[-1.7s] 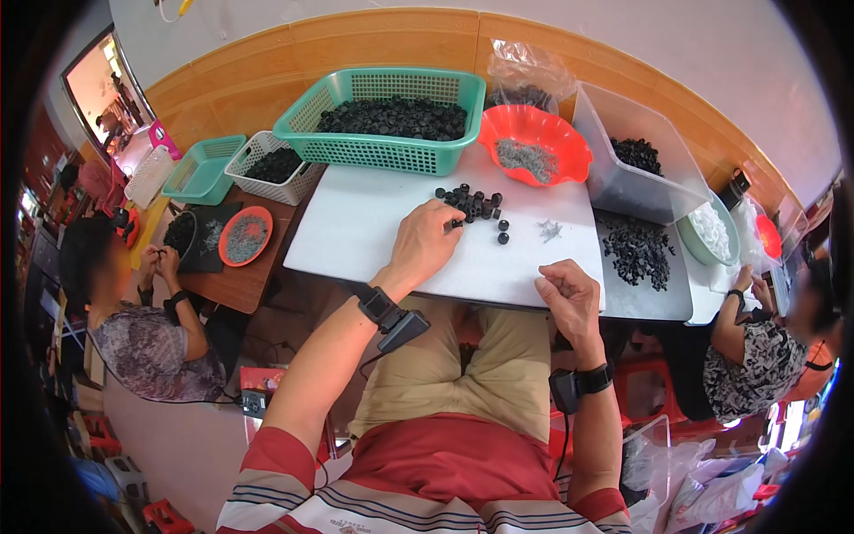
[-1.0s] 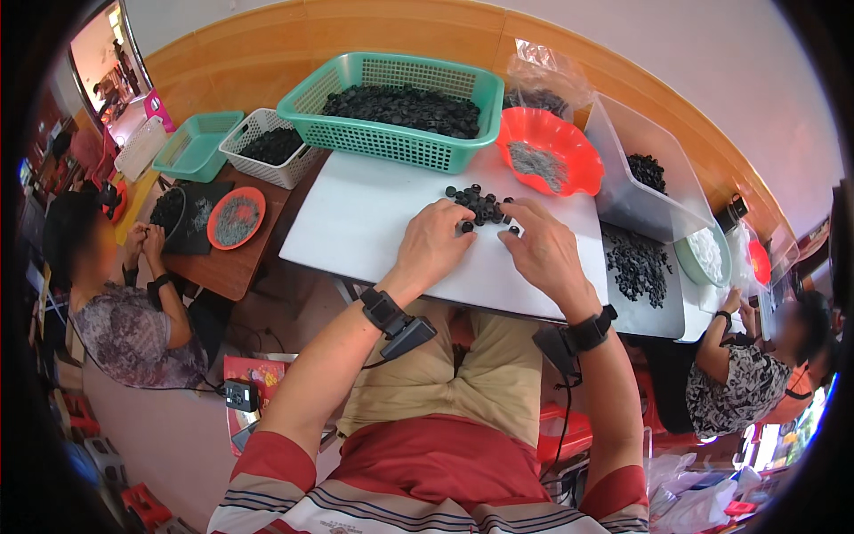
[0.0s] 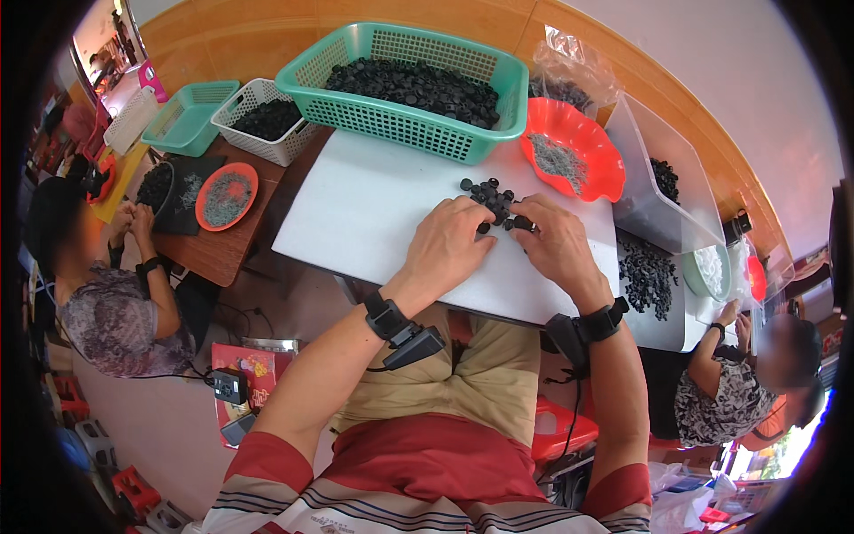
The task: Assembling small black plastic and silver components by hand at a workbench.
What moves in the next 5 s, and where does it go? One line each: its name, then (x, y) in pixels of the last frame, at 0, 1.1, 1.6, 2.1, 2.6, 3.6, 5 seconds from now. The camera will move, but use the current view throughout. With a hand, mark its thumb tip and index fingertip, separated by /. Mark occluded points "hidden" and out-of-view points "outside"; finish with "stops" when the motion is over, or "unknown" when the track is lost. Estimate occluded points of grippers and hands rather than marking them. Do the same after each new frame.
small black plastic insert: (483, 228) (484, 230) (484, 229) (483, 231) (484, 230) (496, 235) (497, 244)
left hand: (489, 240)/(486, 221) (490, 242)/(488, 222) (490, 241)/(490, 217) (490, 244)/(489, 221) (487, 244)/(489, 220) (495, 243)/(499, 226) (498, 253)/(501, 240)
right hand: (518, 234)/(515, 214) (512, 235)/(510, 217) (515, 240)/(515, 226) (515, 230)/(510, 223) (510, 229)/(514, 220) (584, 259)/(588, 253) (573, 274)/(568, 262)

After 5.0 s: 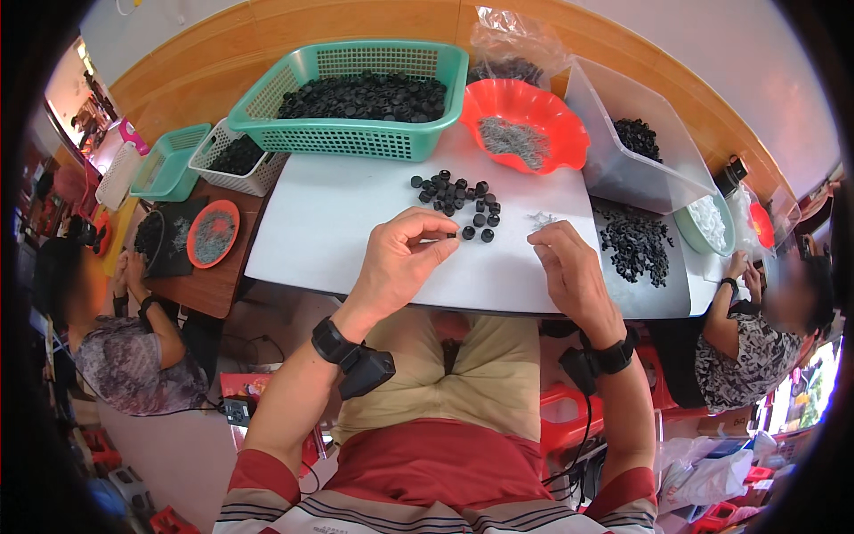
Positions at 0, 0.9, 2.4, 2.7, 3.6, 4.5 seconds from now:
small black plastic insert: (451, 235) (489, 281) (509, 291) (512, 291) (545, 287) (558, 287)
black cylindrical cap: (487, 235) (487, 235) (487, 235) (487, 235) (487, 235) (509, 261)
tiny silver spring: hidden (498, 282) (511, 285) (518, 284) (538, 281) (552, 281)
left hand: (452, 244)/(455, 230) (479, 287)/(483, 272) (493, 284)/(507, 278) (496, 283)/(506, 281) (493, 267)/(489, 247) (510, 270)/(507, 261)
right hand: (542, 253)/(533, 241) (500, 288)/(498, 276) (504, 304)/(516, 285) (510, 300)/(520, 286) (536, 294)/(550, 281) (553, 295)/(560, 282)

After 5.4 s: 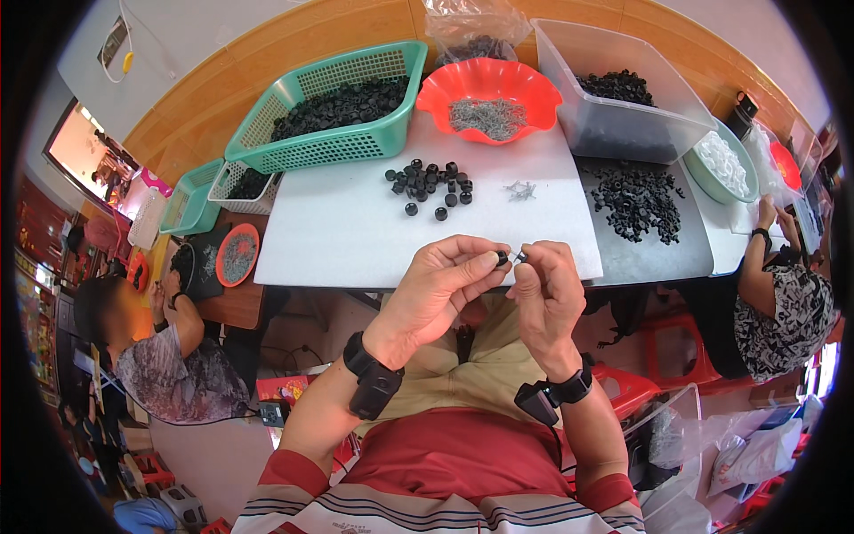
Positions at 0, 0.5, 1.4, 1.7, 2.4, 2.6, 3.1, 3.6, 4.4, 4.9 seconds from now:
small black plastic insert: (522, 256) (523, 258) (516, 259) (510, 259) (499, 263) (501, 266) hidden hidden hidden hidden
black cylindrical cap: (500, 258) (495, 254) (485, 249) (488, 252) (492, 259) (494, 261) (503, 267) (504, 271) (514, 280) (516, 285)
left hand: (486, 258)/(498, 246) (480, 254)/(492, 241) (467, 250)/(477, 236) (470, 251)/(479, 239) (472, 257)/(483, 246) (474, 259)/(485, 249) (485, 265)/(496, 255) (488, 272)/(497, 264) (499, 284)/(508, 277) (505, 289)/(516, 278)
right hand: (516, 267)/(523, 251) (517, 268)/(526, 253) (510, 270)/(520, 253) (506, 268)/(513, 254) (501, 271)/(501, 255) (501, 273)/(501, 257) (504, 281)/(509, 263) (506, 282)/(513, 265) (515, 288)/(523, 276) (515, 288)/(525, 282)

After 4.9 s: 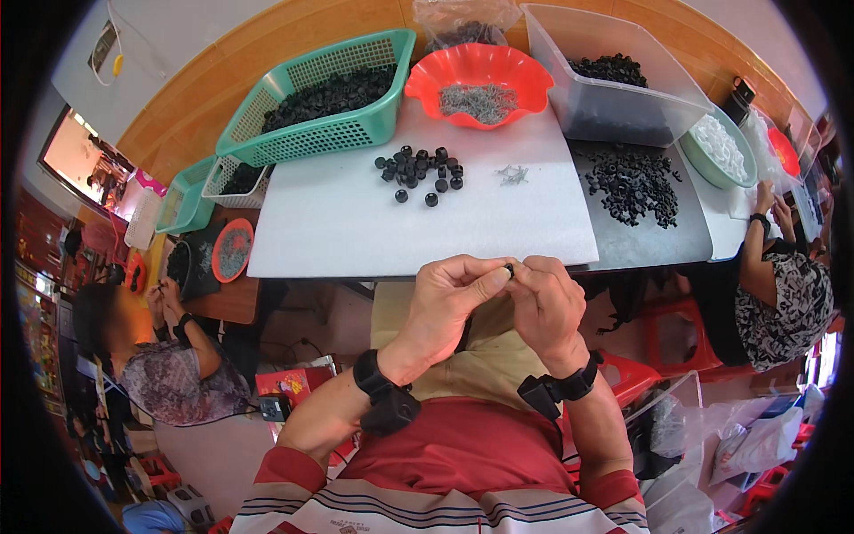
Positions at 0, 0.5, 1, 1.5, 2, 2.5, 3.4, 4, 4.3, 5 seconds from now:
black cylindrical cap: (508, 271) (503, 281) (497, 273) (478, 253) (344, 101) hidden hidden hidden hidden hidden
left hand: (498, 275)/(509, 264) (489, 276)/(490, 264) (488, 276)/(484, 263) (474, 260)/(470, 249) (343, 105)/(334, 97) (405, 190)/(399, 176) (410, 207)/(407, 195) (413, 208)/(410, 199) stops
right hand: (509, 274)/(518, 268) (495, 291)/(495, 264) (492, 284)/(489, 266) (485, 269)/(482, 242) (502, 249)/(501, 231) (505, 246)/(504, 233) (504, 242)/(502, 231) (501, 240)/(502, 230) (502, 240)/(502, 229) (442, 191)/(442, 176)

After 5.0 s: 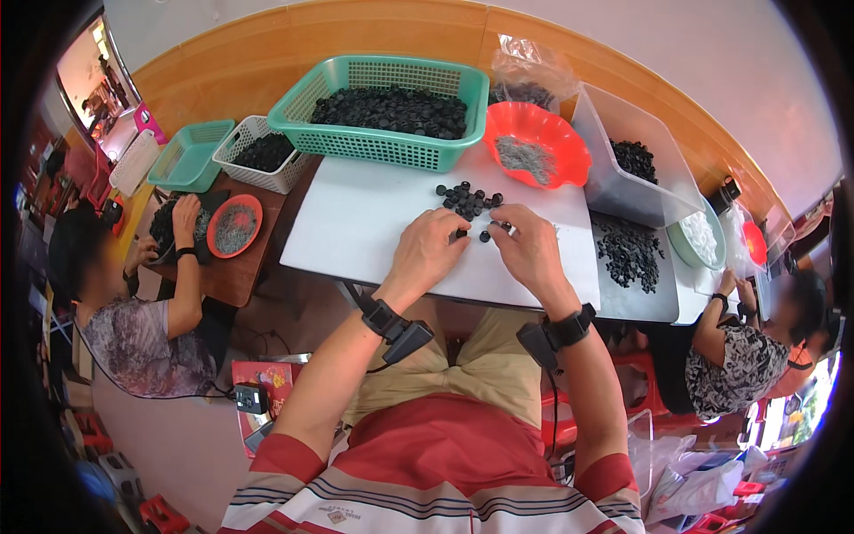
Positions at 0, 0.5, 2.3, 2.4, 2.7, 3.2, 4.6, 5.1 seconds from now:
small black plastic insert: (460, 232) (459, 235) (467, 234) (468, 234) (468, 234) (468, 235) (496, 266) (501, 279)
left hand: (465, 241)/(462, 230) (465, 243)/(463, 230) (463, 242)/(463, 233) (464, 242)/(464, 233) (464, 242)/(464, 234) (464, 242)/(464, 235) (489, 275)/(491, 263) (493, 287)/(497, 276)
right hand: (493, 231)/(495, 217) (481, 220)/(480, 212) (554, 243)/(545, 236) (554, 243)/(547, 238) (553, 240)/(550, 239) (555, 237)/(545, 228) (520, 268)/(522, 258) (514, 280)/(519, 271)

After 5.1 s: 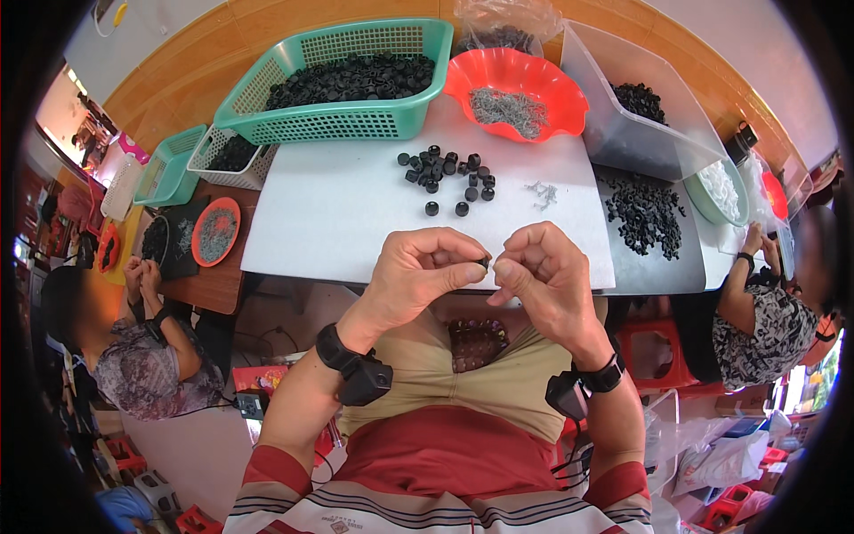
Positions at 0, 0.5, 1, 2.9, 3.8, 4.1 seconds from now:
small black plastic insert: (484, 262) (491, 275) (495, 268) (508, 274) (518, 276) (518, 279)
tiny silver spring: (495, 264) (496, 272) (499, 271) (516, 274) stops
left hand: (476, 272)/(479, 258) (484, 285)/(489, 271) (488, 275)/(491, 265) (493, 265)/(504, 262) (499, 268)/(508, 269) (500, 271)/(506, 269)
right hand: (500, 263)/(507, 250) (502, 269)/(508, 253) (504, 272)/(497, 268) (506, 285)/(506, 257) (511, 287)/(523, 267) (512, 284)/(524, 269)

